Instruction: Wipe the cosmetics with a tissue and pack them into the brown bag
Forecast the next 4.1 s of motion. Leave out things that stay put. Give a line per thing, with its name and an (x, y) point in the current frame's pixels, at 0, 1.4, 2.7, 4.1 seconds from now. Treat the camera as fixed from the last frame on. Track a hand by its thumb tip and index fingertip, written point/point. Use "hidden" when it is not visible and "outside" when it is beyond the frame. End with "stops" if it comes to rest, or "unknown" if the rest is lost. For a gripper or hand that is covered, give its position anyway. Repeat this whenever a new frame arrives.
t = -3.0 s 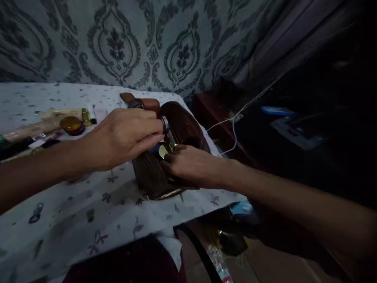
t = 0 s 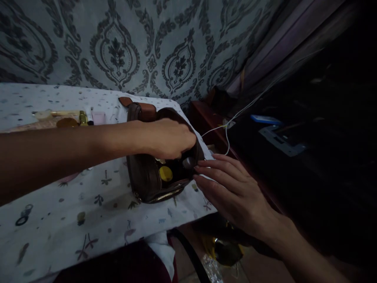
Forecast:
pink and white patterned tube: hidden (24, 164) (34, 156) hidden
left hand: (178, 152)/(177, 153) (36, 195)/(61, 183) outside outside
right hand: (202, 184)/(192, 183) (15, 215)/(35, 200) (59, 160)/(61, 154) (52, 136)/(46, 126)

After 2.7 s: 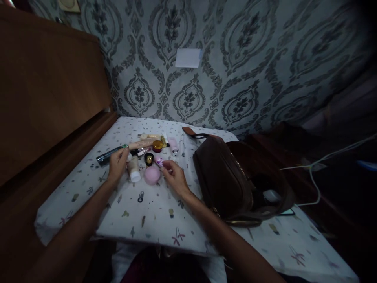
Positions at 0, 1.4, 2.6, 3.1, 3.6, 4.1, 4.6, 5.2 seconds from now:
cream tube with white cap: (134, 170) (134, 170) (122, 172) (116, 175) stops
dark green bottle: (110, 156) (110, 152) (110, 151) (109, 150) (102, 149) (108, 149) (103, 148) (103, 148)
small dark bottle with gold cap: (149, 160) (149, 160) (149, 160) (145, 164) (147, 162) (131, 159) stops
small black jar: (148, 156) (148, 156) (148, 156) (148, 156) (148, 156) (148, 156) (146, 157) (138, 159)
pink and white patterned tube: (160, 163) hidden (164, 160) (158, 170) stops
left hand: (127, 149)/(128, 158) (121, 157)/(118, 158) (121, 177)/(118, 173) (109, 156)/(103, 153) (103, 155)/(94, 158) (105, 152)/(99, 153) (118, 160)/(120, 157) (118, 158)/(118, 160)
right hand: (162, 168)/(160, 164) (150, 151)/(148, 144) (164, 166)/(165, 157) (140, 168)/(143, 167) (143, 165)/(144, 165) (130, 162)/(132, 160) (148, 156)/(147, 151) (151, 145)/(148, 140)

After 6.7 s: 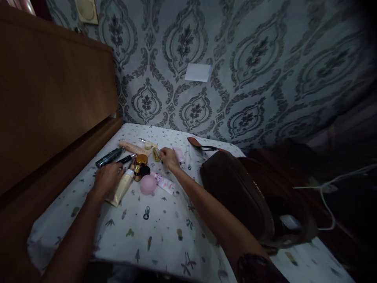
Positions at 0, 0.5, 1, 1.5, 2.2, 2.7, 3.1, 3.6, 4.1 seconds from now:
round pink container: (148, 185) (148, 185) (148, 185) (148, 185) (148, 185) (152, 181) (148, 178) stops
slim white tube with black cap: (172, 152) (172, 152) (172, 152) (162, 157) (171, 165) (172, 171) (169, 174) (170, 171) (179, 183)
small dark bottle with gold cap: (137, 172) (137, 172) (137, 172) (137, 172) (146, 173) (143, 176) stops
pale pink tube: (180, 155) (180, 155) (178, 155) (167, 154) stops
left hand: (124, 168)/(123, 170) (124, 168)/(122, 169) (123, 169)/(122, 168) (124, 169)/(122, 170) (144, 173)/(144, 174) (157, 193)/(154, 192) (151, 191)/(153, 191) (159, 191)/(154, 190) (154, 194)/(156, 185)
right hand: (161, 153)/(159, 152) (167, 161)/(164, 155) (177, 165)/(174, 158) (160, 165)/(162, 162) (178, 169)/(176, 170) (178, 177)/(177, 180) (175, 177)/(174, 181) (175, 177)/(173, 179) (183, 191)/(182, 189)

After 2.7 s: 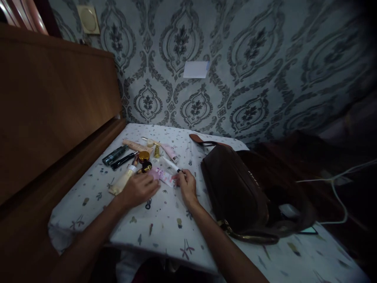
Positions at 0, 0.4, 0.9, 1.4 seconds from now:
slim white tube with black cap: (171, 165) (168, 167) (167, 163) (173, 173)
right hand: (178, 171)/(177, 174) (175, 171)/(175, 175) (175, 171)/(173, 173) (182, 183)/(181, 182)

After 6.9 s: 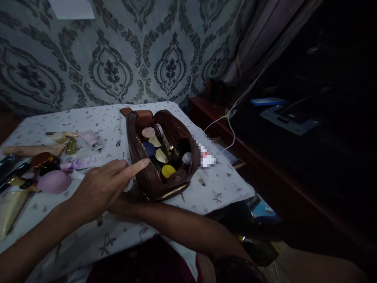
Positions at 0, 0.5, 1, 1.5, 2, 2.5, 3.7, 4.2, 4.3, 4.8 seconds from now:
white tissue: hidden (152, 244) (150, 238) (97, 200) (95, 193) (63, 190) (71, 200) (61, 205) (58, 201) (72, 168)
round pink container: (54, 182) (54, 182) (54, 182) (54, 182) (54, 182) (54, 179) (77, 184) (76, 185) (75, 189) (80, 188)
slim white tube with black cap: hidden hidden (84, 177) (83, 174) (83, 175) (87, 177) (95, 173) stops
left hand: (125, 175)/(144, 161) (164, 210)/(182, 191) (160, 215)/(172, 191) (96, 206)/(95, 197) (83, 200)/(86, 199) (53, 195)/(56, 191) (65, 204)/(74, 195) (59, 207)/(68, 199) (54, 204)/(57, 206) (63, 175)/(69, 172)

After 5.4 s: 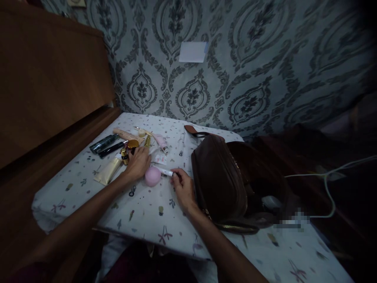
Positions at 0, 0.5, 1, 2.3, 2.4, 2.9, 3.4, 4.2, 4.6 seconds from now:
white tissue: (154, 153) (156, 157) (127, 139) hidden hidden hidden hidden (137, 138) (159, 182)
dark green bottle: (103, 143) (103, 143) (103, 143) (104, 142) (103, 144) (111, 145) (100, 154) (95, 151) (95, 151)
slim black tube: (112, 149) (112, 149) (112, 149) (112, 149) (112, 149) (106, 153) (101, 161) stops
left hand: (149, 155)/(150, 155) (151, 156)/(150, 158) (124, 146)/(122, 152) (107, 134)/(110, 130) (114, 139)/(113, 134) (113, 152)/(116, 137) (110, 154)/(115, 145) (126, 144)/(137, 139) (153, 189)/(161, 182)

